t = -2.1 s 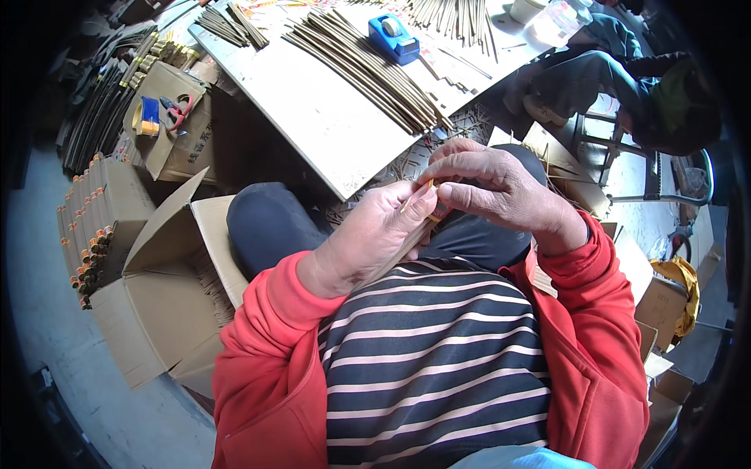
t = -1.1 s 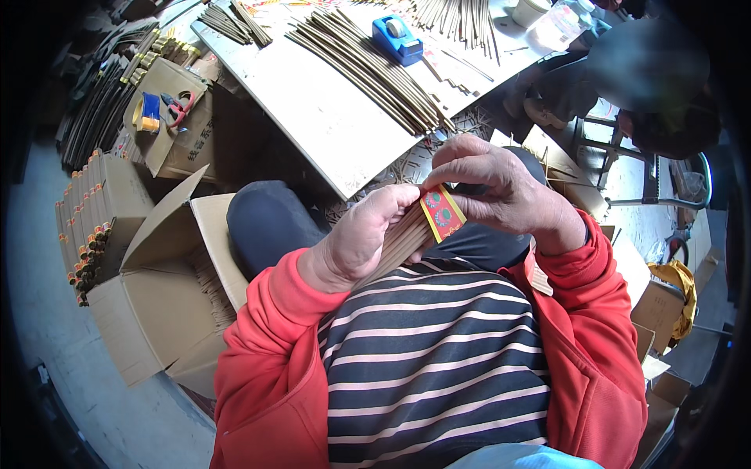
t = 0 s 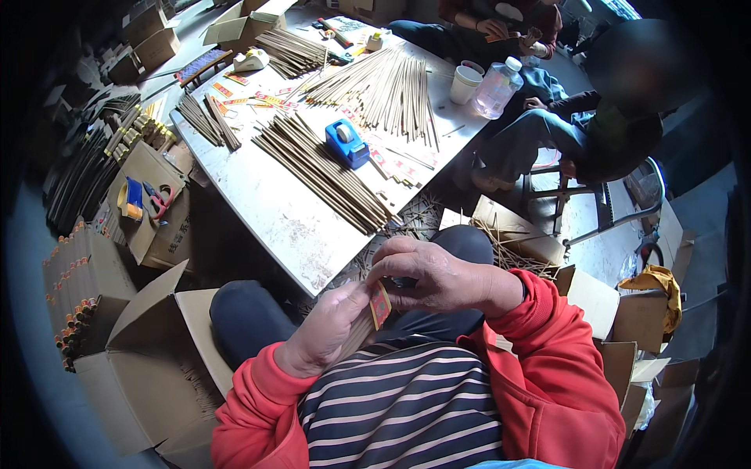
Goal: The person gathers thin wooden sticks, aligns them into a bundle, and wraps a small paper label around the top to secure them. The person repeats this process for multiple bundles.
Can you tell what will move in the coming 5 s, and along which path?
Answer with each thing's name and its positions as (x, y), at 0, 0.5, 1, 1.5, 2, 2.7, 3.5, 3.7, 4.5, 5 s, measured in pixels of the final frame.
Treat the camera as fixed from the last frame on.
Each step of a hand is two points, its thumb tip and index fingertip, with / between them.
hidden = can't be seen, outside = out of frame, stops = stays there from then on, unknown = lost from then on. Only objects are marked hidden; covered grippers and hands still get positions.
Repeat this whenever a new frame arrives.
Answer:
bundle of thin wooden sticks: (357, 335) (356, 330) (353, 335) (349, 334) (347, 334) (331, 335) (341, 335) (341, 336) (343, 335) (351, 344)
red and yellow paper label: (380, 305) (390, 296) (396, 308) (393, 311) (384, 301) (369, 289) (367, 276) (367, 277) (369, 271) (373, 299)
left hand: (365, 282)/(391, 287) (353, 280)/(384, 295) (360, 273)/(387, 293) (361, 275)/(383, 296) (360, 277)/(382, 297) (337, 268)/(368, 280) (349, 282)/(372, 283) (349, 275)/(373, 287) (358, 273)/(372, 280) (375, 287)/(386, 272)
right hand: (382, 303)/(370, 285) (390, 302)/(380, 291) (394, 302)/(383, 295) (390, 306)/(380, 295) (391, 304)/(377, 294) (402, 301)/(403, 272) (364, 289)/(364, 262) (366, 289)/(364, 259) (369, 286)/(376, 286) (386, 299)/(369, 279)

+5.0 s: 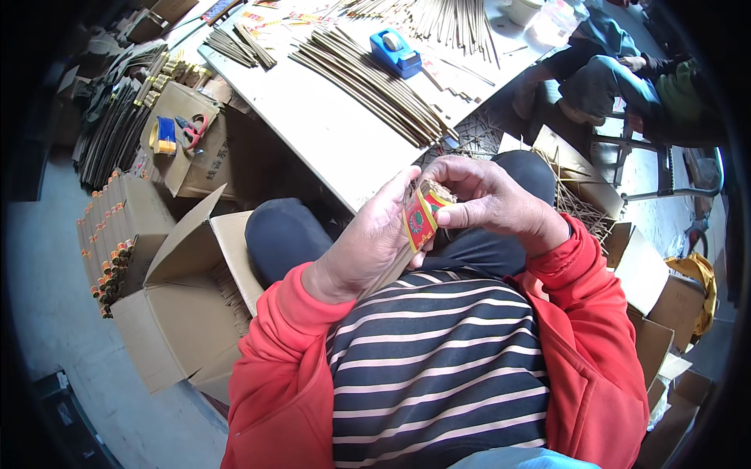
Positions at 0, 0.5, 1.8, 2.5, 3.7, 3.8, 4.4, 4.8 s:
bundle of thin wooden sticks: (392, 269) (404, 275) (408, 265) (390, 260) (377, 251) (376, 250) (377, 245) (378, 238)
red and yellow paper label: (422, 217) (434, 230) (449, 239) (422, 190) (414, 194) (413, 188) (419, 175) (417, 167)
left hand: (426, 203)/(440, 187) (444, 217)/(457, 199) (432, 210)/(453, 199) (416, 192)/(412, 174) (389, 169)/(434, 187) (390, 163)/(431, 173) (416, 176)/(431, 192) (412, 166)/(429, 184)
right hand: (437, 218)/(419, 193) (451, 231)/(436, 210) (461, 234)/(452, 238) (419, 210)/(437, 202) (421, 209)/(408, 164) (422, 204)/(409, 158) (418, 203)/(429, 165) (415, 187)/(427, 161)

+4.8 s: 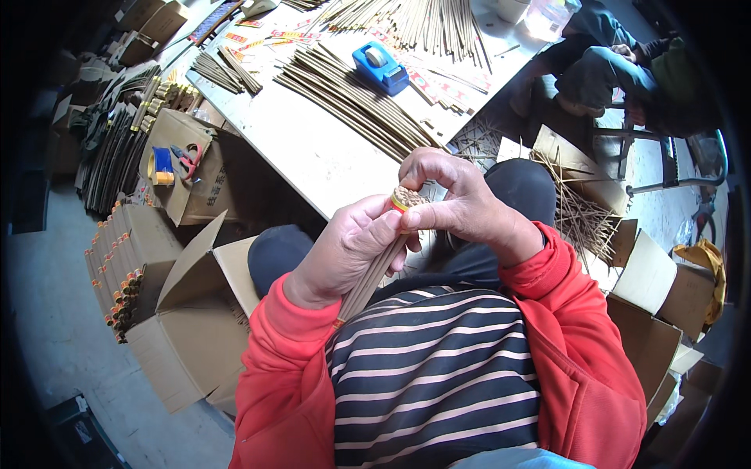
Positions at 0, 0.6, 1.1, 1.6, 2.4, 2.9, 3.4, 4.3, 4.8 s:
bundle of thin wooden sticks: (367, 281) (360, 259) (352, 262) (349, 262) (332, 279) (337, 290) (338, 284) (344, 284) (348, 284)
red and yellow paper label: (402, 205) (393, 194) (387, 195) (383, 196) (358, 192) (360, 195) (364, 196) (375, 188) (378, 191)
left hand: (395, 210)/(417, 219) (385, 190)/(403, 200) (377, 188)/(399, 203) (372, 190)/(395, 204) (350, 189)/(371, 197) (360, 196)/(380, 204) (357, 189)/(378, 194) (363, 189)/(384, 195) (363, 193)/(387, 196)
right hand: (401, 227)/(415, 194) (410, 70)/(412, 69) (390, 69)/(395, 71) (397, 76)/(401, 76) (404, 142)/(405, 145) (379, 215)/(381, 205) (387, 214)/(384, 205) (383, 210)/(386, 176) (389, 209)/(381, 158)

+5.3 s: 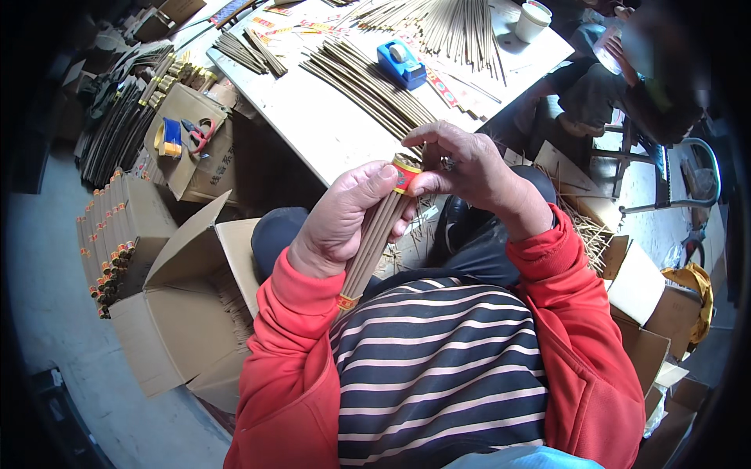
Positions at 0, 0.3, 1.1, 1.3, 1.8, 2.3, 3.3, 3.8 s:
bundle of thin wooden sticks: (367, 254) (365, 254) (373, 255) (376, 256) (275, 203) (303, 138) (345, 147) (366, 161)
red and yellow paper label: (405, 177) (402, 176) (409, 174) (410, 183) (229, 5) (162, 45) (202, 40) (208, 32)
left hand: (385, 167)/(406, 183) (378, 166)/(410, 175) (389, 163)/(416, 179) (386, 159)/(420, 181) (171, 21)/(268, 18) (147, 18)/(157, 34) (214, 40)/(238, 35) (276, 59)/(285, 44)
right hand: (412, 187)/(406, 141) (417, 187)/(405, 140) (400, 172)/(401, 161) (402, 165)/(402, 164) (393, 221)/(354, 173) (390, 242)/(398, 208) (427, 261)/(421, 249) (436, 272)/(434, 255)

